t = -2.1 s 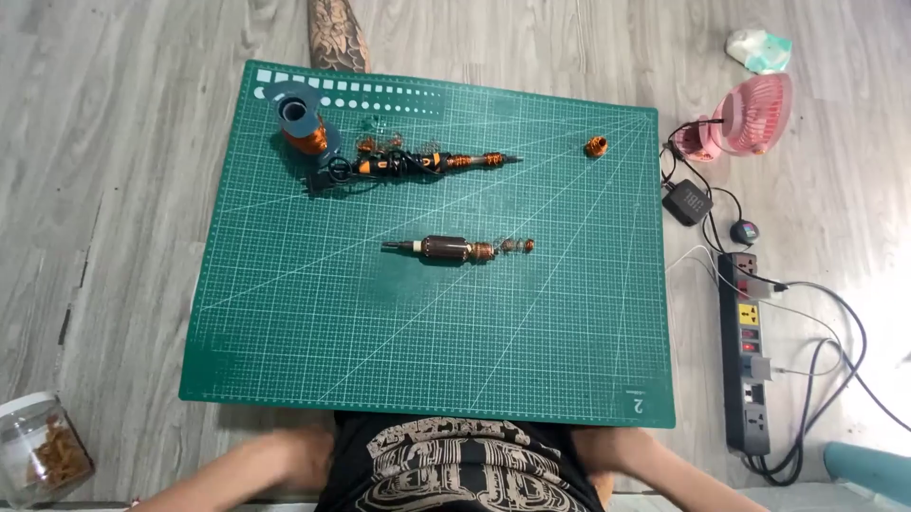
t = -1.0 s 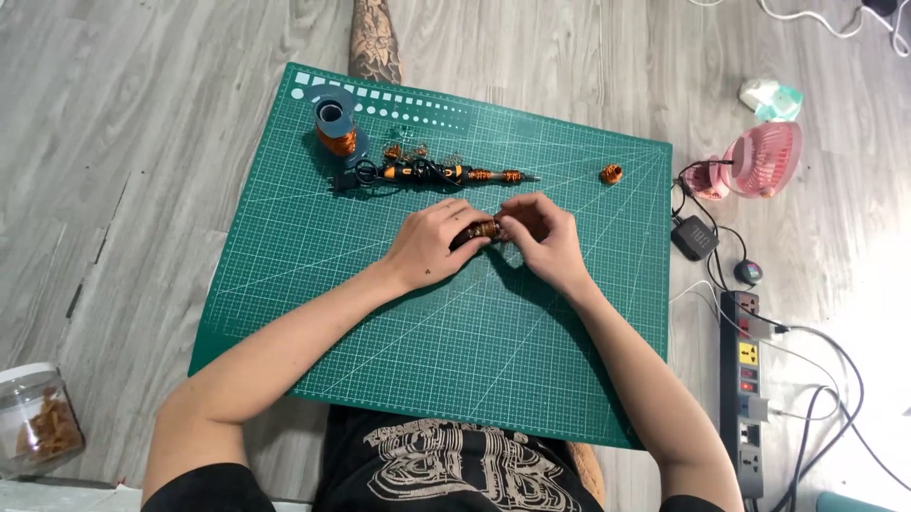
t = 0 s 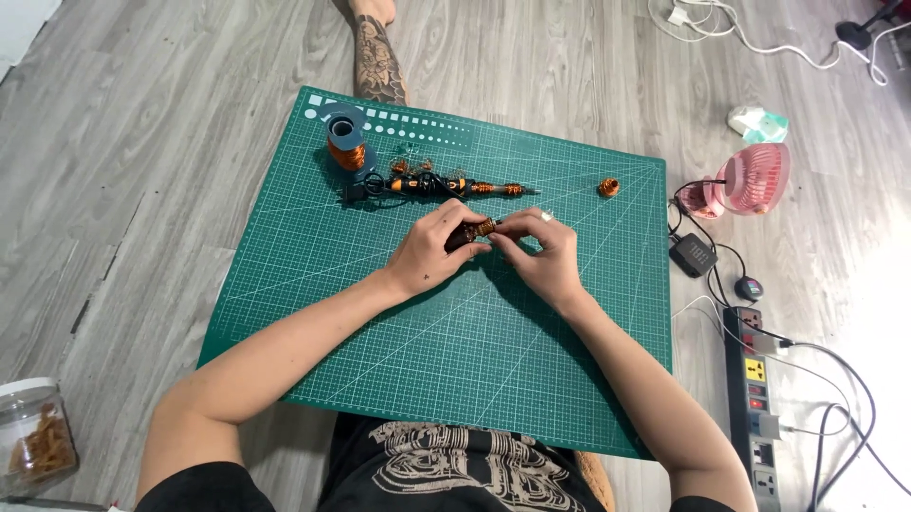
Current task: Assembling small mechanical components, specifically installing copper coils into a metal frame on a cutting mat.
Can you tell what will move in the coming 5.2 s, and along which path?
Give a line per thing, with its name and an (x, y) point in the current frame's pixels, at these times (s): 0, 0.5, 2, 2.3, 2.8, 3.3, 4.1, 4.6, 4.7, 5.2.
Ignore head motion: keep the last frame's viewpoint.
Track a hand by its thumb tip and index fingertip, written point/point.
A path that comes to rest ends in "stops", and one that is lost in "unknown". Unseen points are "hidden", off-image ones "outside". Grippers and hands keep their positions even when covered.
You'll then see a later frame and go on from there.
left hand: (489, 243)/(482, 219) (488, 240)/(479, 219) (468, 209)/(479, 220) (478, 214)/(484, 233) (476, 222)/(486, 236) (479, 227)/(486, 240) (483, 228)/(490, 239) (491, 233)/(489, 230) (491, 233)/(491, 230) (485, 228)/(489, 242)
right hand: (491, 235)/(492, 227) (491, 235)/(493, 230) (495, 238)/(484, 227) (502, 242)/(488, 234) (510, 253)/(488, 248) (500, 242)/(484, 244) (506, 246)/(490, 245) stops

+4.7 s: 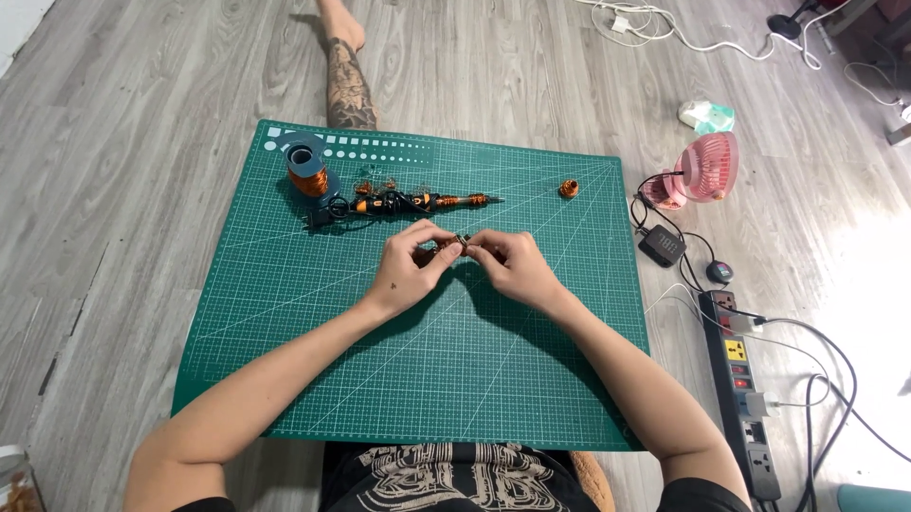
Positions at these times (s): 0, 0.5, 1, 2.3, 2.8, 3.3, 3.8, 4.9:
loose coil of thin copper wire: hidden hidden hidden (469, 254) (464, 252) (482, 257) (471, 251) (491, 266)
left hand: (458, 244)/(459, 241) (452, 239)/(458, 252) (455, 243)/(456, 263) (444, 243)/(439, 260) (447, 244)/(447, 257) (446, 242)/(447, 248) (447, 242)/(449, 244) (452, 247)/(451, 252)
right hand: (474, 249)/(464, 255) (471, 250)/(465, 254) (470, 260)/(466, 263) (460, 274)/(460, 245) (463, 260)/(464, 241) (465, 265)/(461, 255) (466, 258)/(461, 241) (471, 254)/(462, 253)

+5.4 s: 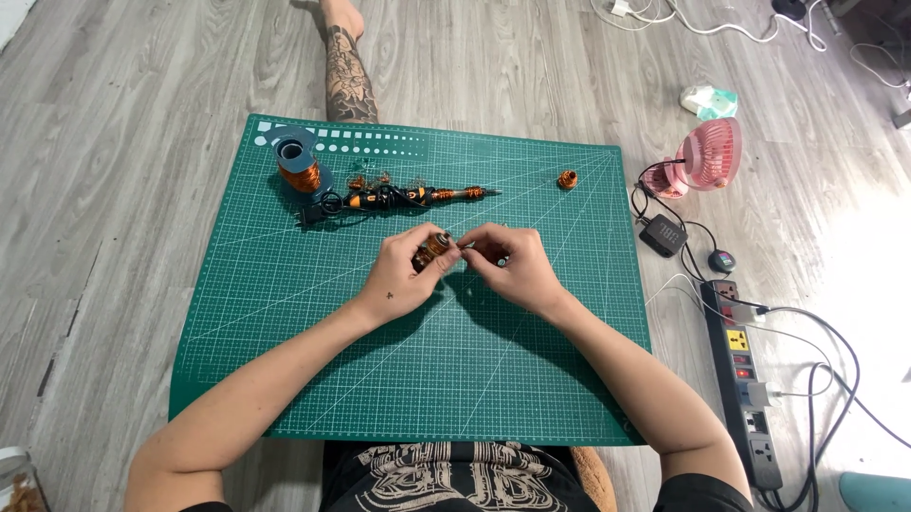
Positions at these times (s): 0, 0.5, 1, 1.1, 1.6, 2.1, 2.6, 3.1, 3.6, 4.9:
motor armature with copper windings: (428, 250) (424, 244) (433, 255) (431, 254) (423, 242) (420, 239) (415, 242) (420, 241) (407, 236) (405, 233)
left hand: (459, 250)/(453, 254) (449, 240)/(447, 250) (462, 257)/(458, 259) (459, 252)/(456, 254) (444, 243)/(449, 250) (441, 242)/(450, 246) (455, 262)/(444, 244) (455, 256)/(444, 243) (443, 236)/(432, 231) (441, 245)/(430, 227)

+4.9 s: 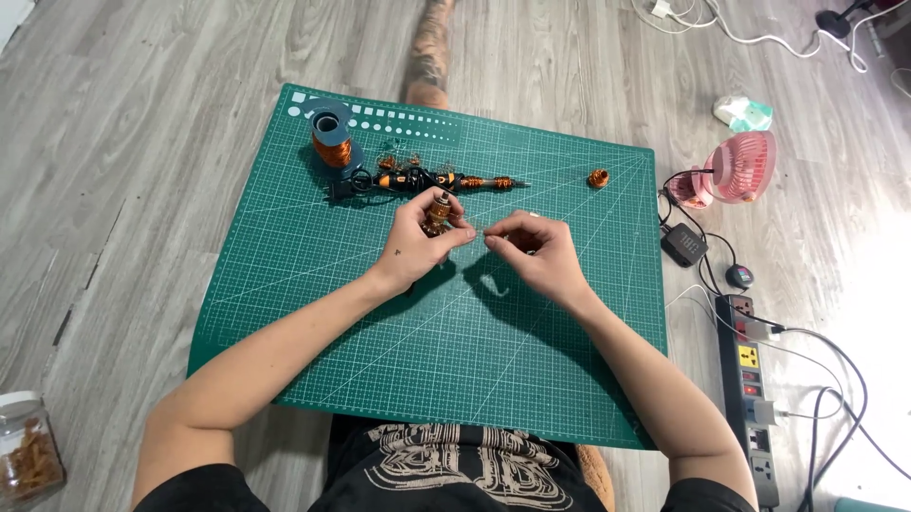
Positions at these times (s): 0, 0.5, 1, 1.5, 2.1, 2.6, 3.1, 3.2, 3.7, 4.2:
loose coil of thin copper wire: (522, 242) (515, 238) (530, 246) (520, 251) (520, 245) (512, 238) (488, 245) (485, 250) (488, 244) (489, 253)
right hand: (489, 243)/(488, 236) (497, 247)/(497, 253) (497, 242)/(494, 238) (496, 240)/(486, 237) (483, 239)/(483, 231) (496, 243)/(492, 241) (491, 249)/(497, 238) (479, 257)/(491, 242) (499, 237)/(497, 238) (514, 224)/(513, 226)

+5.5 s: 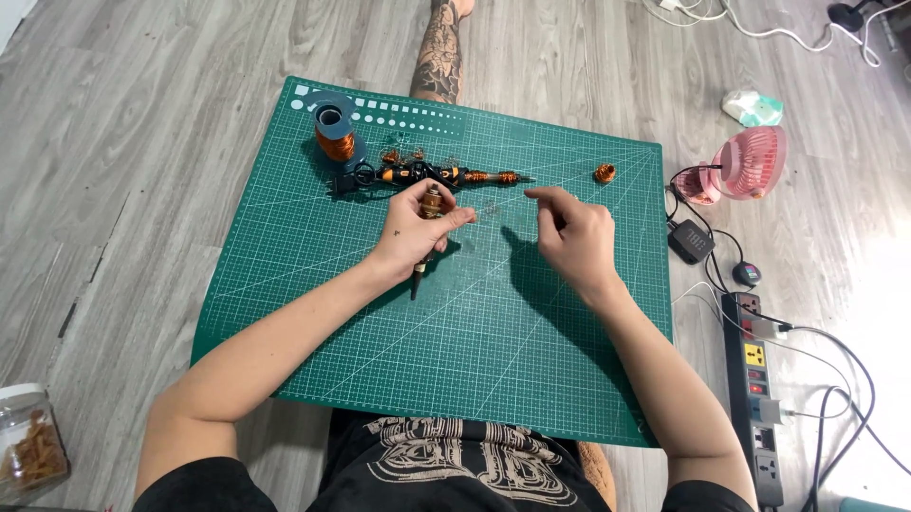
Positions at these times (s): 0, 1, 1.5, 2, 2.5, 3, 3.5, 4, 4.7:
motor armature with copper windings: (428, 215) (451, 239) (267, 167) (163, 174) (139, 180) (395, 231) (451, 218) (447, 205) (456, 212)
loose coil of thin copper wire: (494, 210) (514, 234) hidden hidden hidden (648, 238) stops
left hand: (472, 212)/(454, 206) (485, 271)/(473, 249) (333, 186)/(312, 184) (214, 168)/(182, 174) (192, 162)/(164, 178) (438, 226)/(419, 232) (498, 203)/(475, 215) (461, 204)/(474, 191) (465, 210)/(484, 192)
right hand: (545, 207)/(522, 194) (590, 188)/(561, 180) (654, 180)/(625, 167) (623, 186)/(604, 178) (589, 205)/(574, 199) (510, 244)/(492, 223) (510, 236)/(504, 230) (529, 251)/(497, 240) (557, 234)/(523, 236)

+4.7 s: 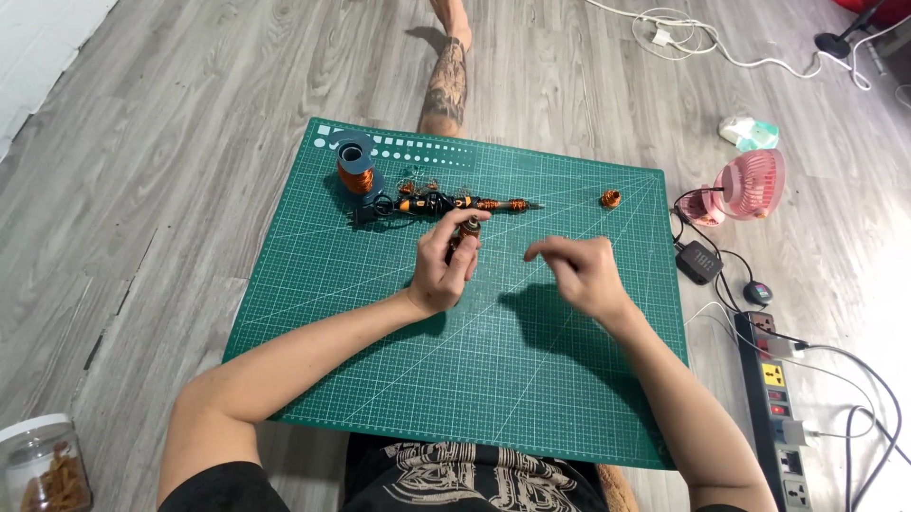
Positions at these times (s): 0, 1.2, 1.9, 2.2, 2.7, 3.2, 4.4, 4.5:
motor armature with copper windings: (463, 239) (492, 266) (499, 296) (499, 296) (497, 281) (497, 266) stops
left hand: (471, 236)/(488, 220) (518, 267)/(518, 250) (502, 306)/(518, 274) (497, 302)/(519, 278) (505, 294)/(507, 266) (509, 272)/(508, 250) (513, 268)/(517, 246) (514, 273)/(520, 251)
right hand: (557, 256)/(526, 260) (530, 274)/(518, 271) (529, 263)/(529, 266) (528, 259)/(526, 263) (528, 254)/(529, 261) (528, 246)/(528, 254) (533, 261)/(524, 260) (534, 259)/(527, 255)

